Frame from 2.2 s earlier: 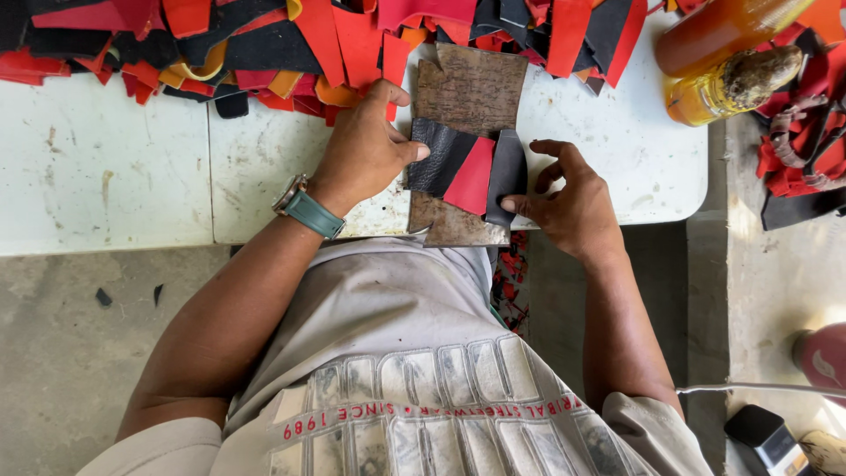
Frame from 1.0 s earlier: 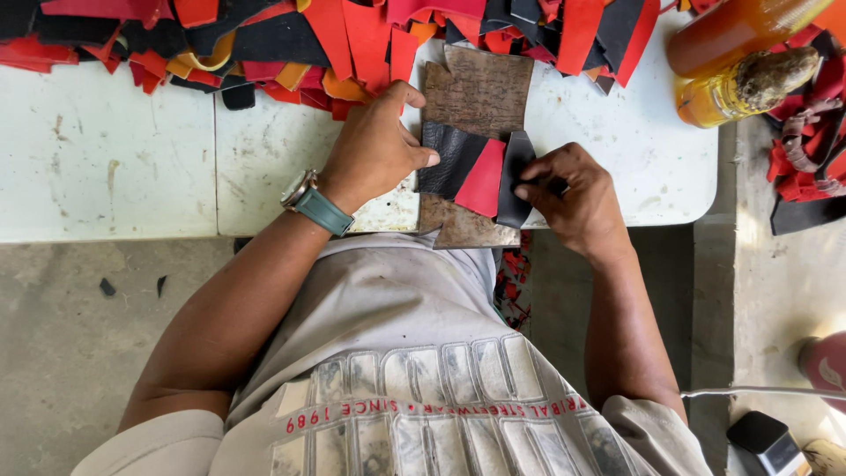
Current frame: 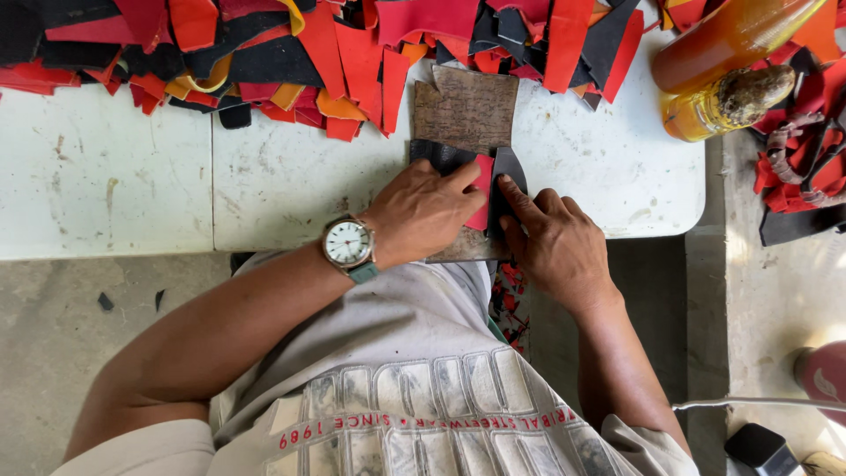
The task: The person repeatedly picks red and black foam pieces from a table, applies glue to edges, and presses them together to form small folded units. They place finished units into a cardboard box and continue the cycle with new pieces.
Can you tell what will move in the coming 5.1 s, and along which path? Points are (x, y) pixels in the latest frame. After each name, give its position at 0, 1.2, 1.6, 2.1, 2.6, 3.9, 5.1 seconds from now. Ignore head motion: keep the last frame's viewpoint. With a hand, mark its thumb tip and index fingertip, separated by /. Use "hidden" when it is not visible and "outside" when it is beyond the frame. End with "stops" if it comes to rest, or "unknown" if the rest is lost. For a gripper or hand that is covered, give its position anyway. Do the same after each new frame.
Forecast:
left hand: (454, 213)/(456, 210) (496, 221)/(493, 187) (492, 226)/(491, 192) (480, 219)/(492, 195) (491, 222)/(502, 198) (446, 207)/(493, 223) (462, 221)/(494, 206)
right hand: (506, 222)/(505, 180) (605, 174)/(593, 193) (622, 169)/(599, 200) (594, 182)/(588, 170) (574, 189)/(574, 169) (542, 235)/(523, 218) (544, 253)/(513, 225)

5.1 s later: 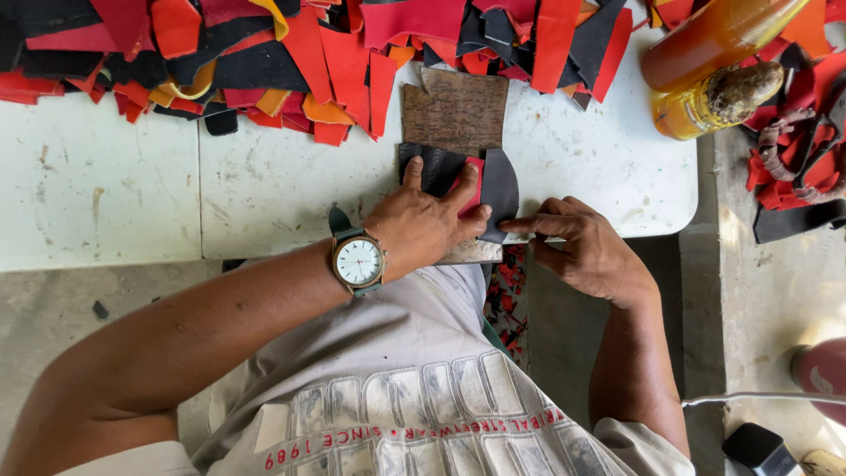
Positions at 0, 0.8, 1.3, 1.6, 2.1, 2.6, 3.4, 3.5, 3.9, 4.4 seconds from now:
black and crimson patchwork piece: (443, 178) (445, 186) (446, 189) (452, 209) (442, 226) (454, 228) (457, 223) (459, 222) stops
curved black piece: (500, 193) (500, 193) (522, 203) (538, 210) (537, 214) (525, 222) stops
left hand: (455, 223)/(487, 208) (474, 173)/(480, 135) (470, 151)/(463, 145) (488, 163)/(484, 135) (483, 166)/(488, 134) (493, 169)/(492, 136) (485, 161)/(490, 140) stops
right hand: (538, 254)/(506, 226) (504, 178)/(525, 164) (743, 259)/(746, 259) (542, 183)/(555, 135) (529, 172)/(554, 120) (520, 183)/(543, 134) (526, 179)/(552, 132) stops

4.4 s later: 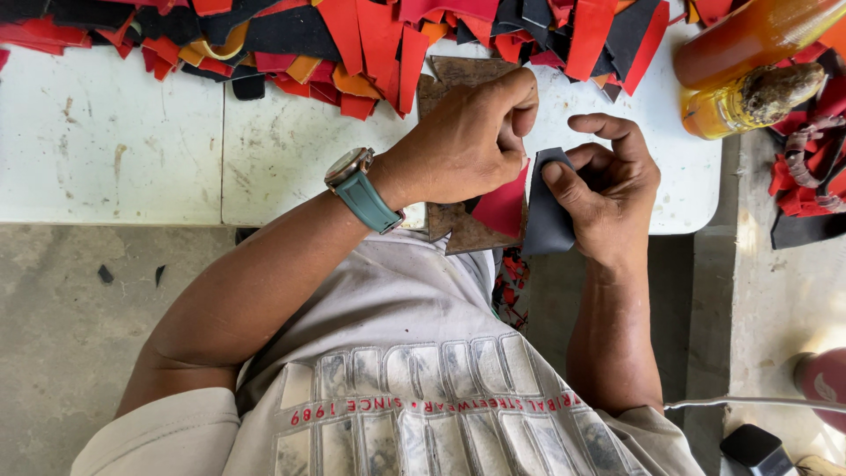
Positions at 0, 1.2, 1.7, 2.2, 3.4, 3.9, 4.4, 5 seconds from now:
black and crimson patchwork piece: (486, 200) (512, 104) (484, 62) (487, 74) (484, 80) (488, 71) (487, 77) (479, 79)
curved black piece: (547, 204) (569, 150) (538, 133) (522, 129) (532, 122) (538, 114) (539, 113) (530, 113)
left hand: (514, 144)/(514, 124) (475, 153)/(499, 159) (511, 87)/(506, 66) (516, 95)/(483, 81) (502, 114)/(484, 85) (486, 127)/(486, 63) (486, 132)/(477, 57) (479, 129)/(472, 50)
right hand: (547, 167)/(579, 126) (603, 110)/(641, 76) (559, 118)/(553, 114) (545, 106)/(538, 118) (526, 126)/(528, 118) (518, 145)/(521, 102) (507, 150)/(518, 110) (491, 156)/(513, 97)

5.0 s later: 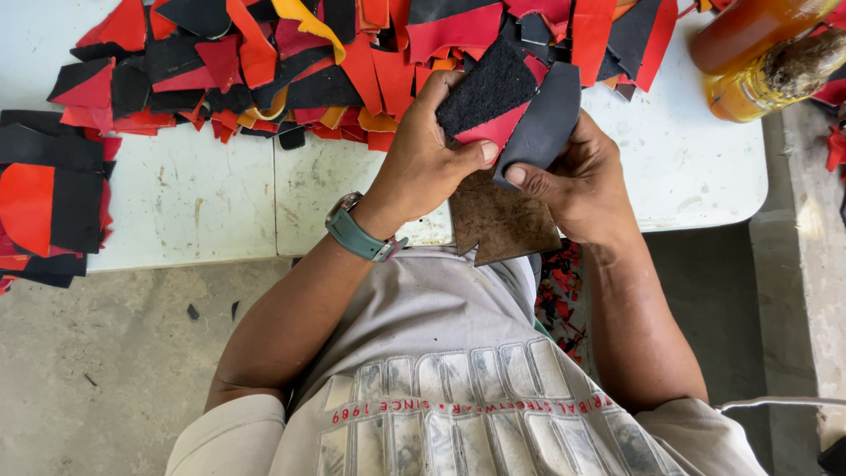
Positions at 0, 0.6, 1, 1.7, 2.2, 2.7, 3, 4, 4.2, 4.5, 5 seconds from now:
black and crimson patchwork piece: (489, 100) (497, 101) (500, 94) (499, 106) (487, 165) (499, 187) (517, 151) (489, 175) (486, 178) (486, 182) (479, 176)
curved black piece: (542, 124) (543, 123) (550, 124) (553, 133) (548, 153) (547, 165) (579, 129) (546, 164) (533, 171) stops
left hand: (495, 146)/(480, 76) (498, 139)/(478, 91) (505, 121)/(492, 111) (516, 145)/(498, 38) (516, 119)/(518, 113) (529, 125)/(517, 129) (531, 144)/(522, 107) (445, 161)/(431, 127) (468, 179)/(436, 125) (456, 168)/(438, 120) (459, 173)/(436, 127)
right hand: (509, 169)/(524, 112) (501, 157)/(522, 107) (525, 128)/(527, 116) (540, 128)/(545, 120) (548, 143)/(547, 133) (546, 129)/(553, 128) (553, 162)/(575, 128) (544, 188)/(560, 151) (530, 193)/(549, 160) (536, 186)/(549, 160) (539, 185)/(554, 161)

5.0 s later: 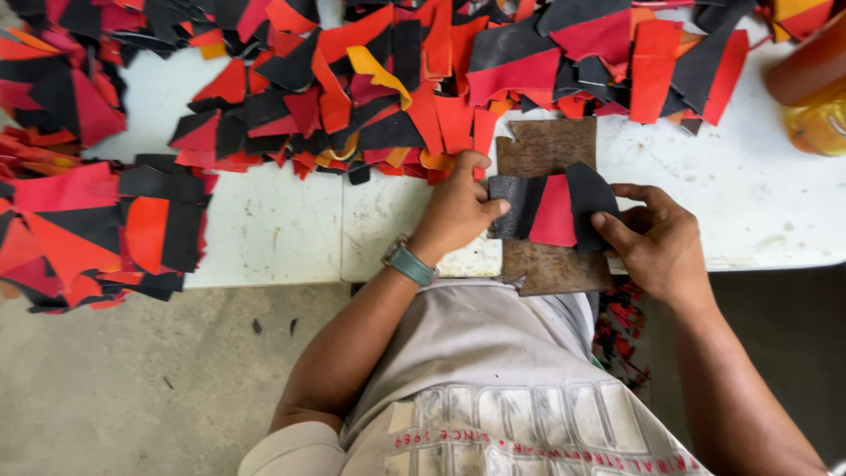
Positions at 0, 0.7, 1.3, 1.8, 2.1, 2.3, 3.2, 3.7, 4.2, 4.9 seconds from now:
curved black piece: (592, 206) (585, 218) (585, 221) (587, 220) (586, 213) (582, 212) (573, 210) stops
left hand: (513, 205)/(491, 161) (519, 194)/(495, 157) (509, 198)/(480, 178) (503, 196)/(479, 178) (520, 207)/(543, 188) (552, 229)/(565, 207) (555, 223)/(561, 204) (551, 223)/(558, 202) (547, 224)/(555, 201) (547, 239)/(550, 221)
right hand: (597, 218)/(612, 194) (595, 237)/(623, 189) (604, 244)/(603, 199) (586, 252)/(602, 197) (589, 254)/(583, 219) (579, 265)/(577, 223) (570, 235)/(576, 195) (559, 245)/(579, 198) (580, 244)/(580, 216) (586, 201)/(591, 198)

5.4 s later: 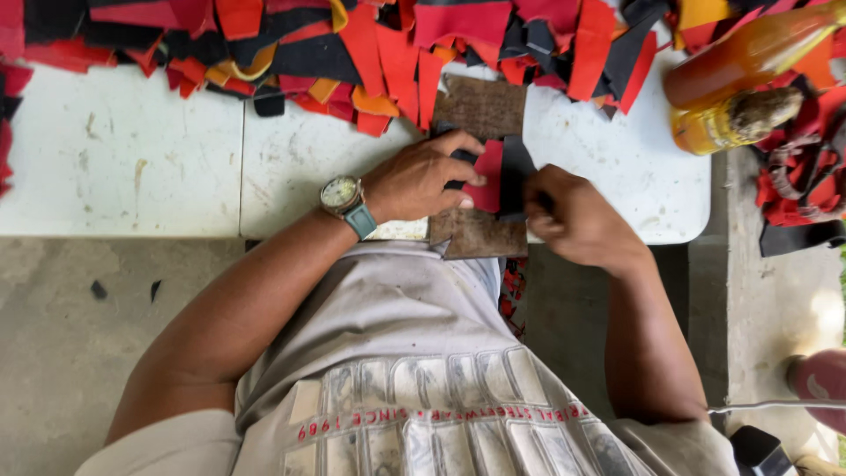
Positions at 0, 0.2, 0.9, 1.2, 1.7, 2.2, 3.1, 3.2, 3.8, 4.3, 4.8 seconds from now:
black and crimson patchwork piece: (465, 169) (465, 169) (483, 166) (488, 145) (453, 170) (406, 183) outside outside outside stops
curved black piece: (517, 175) (517, 175) (528, 191) (544, 156) (516, 157) (454, 165) outside outside outside stops
left hand: (466, 205)/(476, 186) (463, 209)/(475, 184) (466, 174)/(473, 112) (503, 156)/(495, 120) (430, 162)/(422, 126) (402, 182)/(382, 166) outside outside outside outside outside
right hand: (543, 218)/(539, 206) (594, 204)/(579, 210) (523, 167)/(537, 156) (537, 129)/(542, 116) (521, 129)/(535, 128) (494, 142)/(517, 114) (506, 149)/(521, 138) (504, 150)/(523, 141) (486, 144)/(498, 146) (489, 112)/(487, 90) (287, 100)/(267, 27)

